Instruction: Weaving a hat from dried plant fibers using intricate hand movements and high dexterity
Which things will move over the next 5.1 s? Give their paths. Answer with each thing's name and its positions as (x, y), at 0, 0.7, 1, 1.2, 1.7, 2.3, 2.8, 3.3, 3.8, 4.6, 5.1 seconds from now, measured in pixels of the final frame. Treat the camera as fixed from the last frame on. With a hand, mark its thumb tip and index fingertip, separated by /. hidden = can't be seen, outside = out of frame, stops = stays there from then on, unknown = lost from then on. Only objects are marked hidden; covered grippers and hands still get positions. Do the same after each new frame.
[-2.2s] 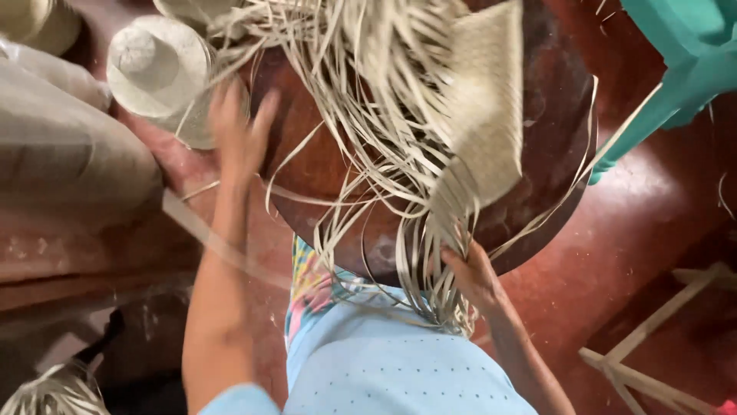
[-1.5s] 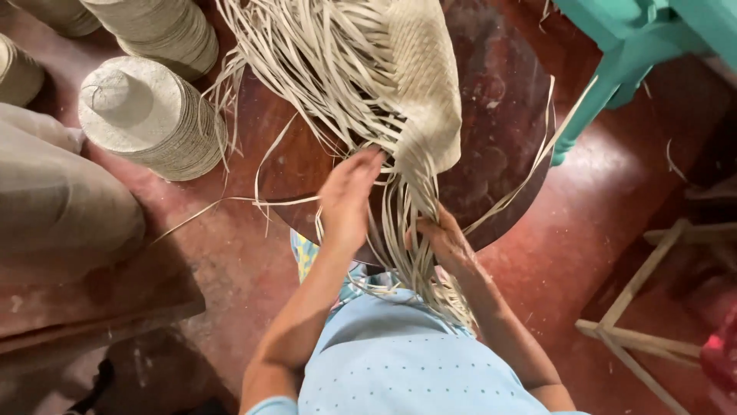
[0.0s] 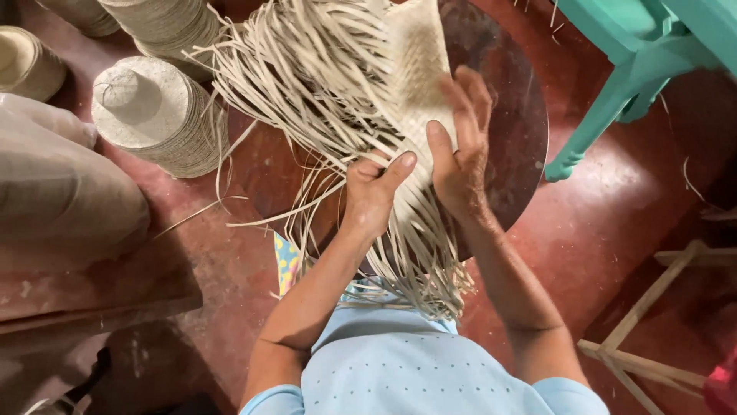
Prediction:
partly woven straw hat with loose strands: (380, 127) (368, 124) (366, 123) (363, 123) (363, 120) (355, 127) (358, 126) (352, 126) stops
left hand: (412, 158)/(383, 184) (396, 135)/(380, 153) (360, 139)/(367, 152) (369, 145)/(354, 131) (270, 230)/(263, 264) (371, 173)/(372, 179) (376, 177)/(376, 172) (384, 176)/(379, 170) (386, 172)/(383, 162) (366, 160)/(358, 176) (365, 150)/(373, 150)
right hand: (432, 125)/(433, 86) (398, 127)/(385, 121) (398, 131)/(396, 131) (388, 134)/(389, 134) (401, 130)/(389, 131) (415, 124)/(382, 114) (416, 114)/(383, 123) (388, 132)/(370, 132) (368, 157)/(366, 159) (351, 143)/(376, 146) (374, 174)/(379, 173)

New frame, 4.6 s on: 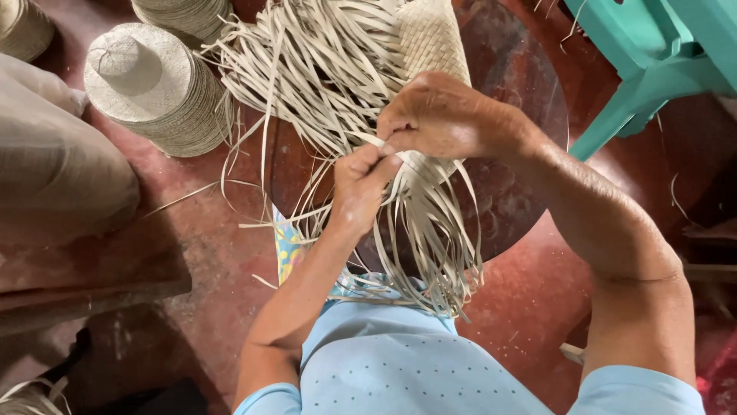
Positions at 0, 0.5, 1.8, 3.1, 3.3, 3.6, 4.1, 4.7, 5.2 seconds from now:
left hand: (399, 158)/(390, 173) (402, 148)/(410, 149) (416, 149)/(415, 141) (413, 143)/(404, 169) (406, 140)/(403, 162) (415, 133)/(417, 147) (408, 135)/(411, 148) (435, 146)/(434, 161) (425, 142)/(409, 172)
right hand: (387, 140)/(416, 145) (410, 174)/(415, 173) (449, 182)/(444, 185) (401, 121)/(422, 129) (417, 136)/(442, 146) (437, 193)/(458, 183) (452, 173)/(463, 179) (418, 120)/(423, 144) (413, 117)/(442, 124)

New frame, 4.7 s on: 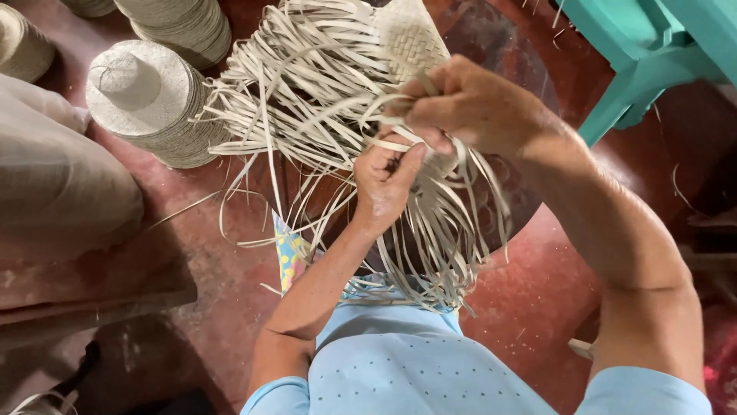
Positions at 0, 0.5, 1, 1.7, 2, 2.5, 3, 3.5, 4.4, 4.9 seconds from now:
left hand: (421, 145)/(422, 160) (413, 142)/(399, 172) (411, 143)/(415, 160) (398, 127)/(405, 131) (408, 135)/(403, 149) (413, 137)/(417, 128) (416, 140)/(417, 139) (401, 136)/(392, 171) (399, 130)/(400, 144) (408, 134)/(410, 133)
right hand: (401, 119)/(407, 143) (400, 118)/(427, 123) (411, 145)/(429, 142) (431, 165)/(472, 175) (444, 152)/(471, 143) (436, 138)/(435, 123) (411, 121)/(408, 142) (396, 108)/(419, 112) (499, 113)/(506, 104) (430, 199)/(442, 148)

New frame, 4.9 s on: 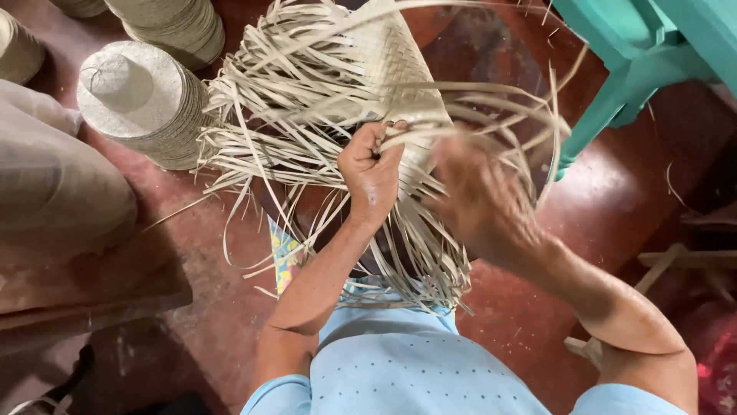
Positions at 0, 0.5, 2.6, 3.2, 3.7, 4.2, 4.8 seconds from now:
partly woven straw hat with loose strands: (368, 124) (370, 122) (351, 127) (345, 126) (363, 135) (387, 133) (364, 137)
left hand: (401, 137)/(403, 136) (406, 129)/(405, 133) (381, 127)/(358, 172) (385, 131)/(372, 132) (412, 166)/(387, 187) (437, 149)/(423, 149) (421, 146)/(408, 136)
right hand: (423, 203)/(435, 152) (404, 231)/(390, 211) (560, 124)/(550, 120) (359, 29)/outside (450, 67)/(442, 39) (439, 126)/(426, 127) (405, 176)/(400, 134)

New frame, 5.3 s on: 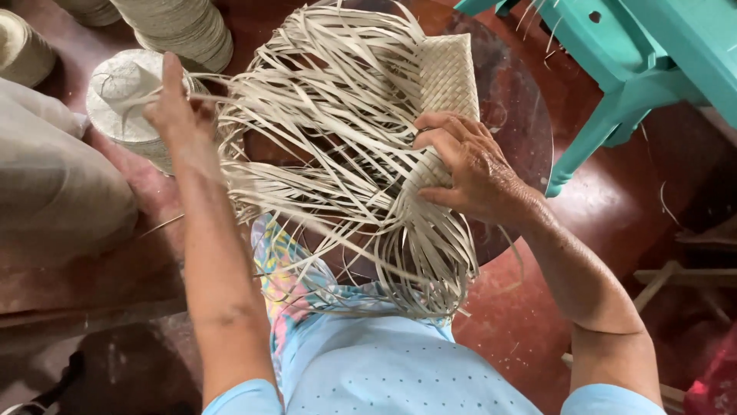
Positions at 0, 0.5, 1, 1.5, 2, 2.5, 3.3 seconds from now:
partly woven straw hat with loose strands: (382, 148) (383, 148) (383, 150) (375, 151) (371, 151) (370, 147) (368, 145)
left hand: (180, 60)/(178, 73) (402, 176)/(387, 154) (394, 191)/(389, 192) (388, 203)/(386, 198) (395, 196)/(398, 193) (397, 191)/(403, 183) (389, 174)/(395, 173)
right hand: (416, 201)/(414, 147) (451, 149)/(460, 109) (460, 155)/(472, 121) (451, 157)/(455, 126) (393, 173)/(393, 176) (387, 167)/(388, 177) (394, 184)/(395, 189)

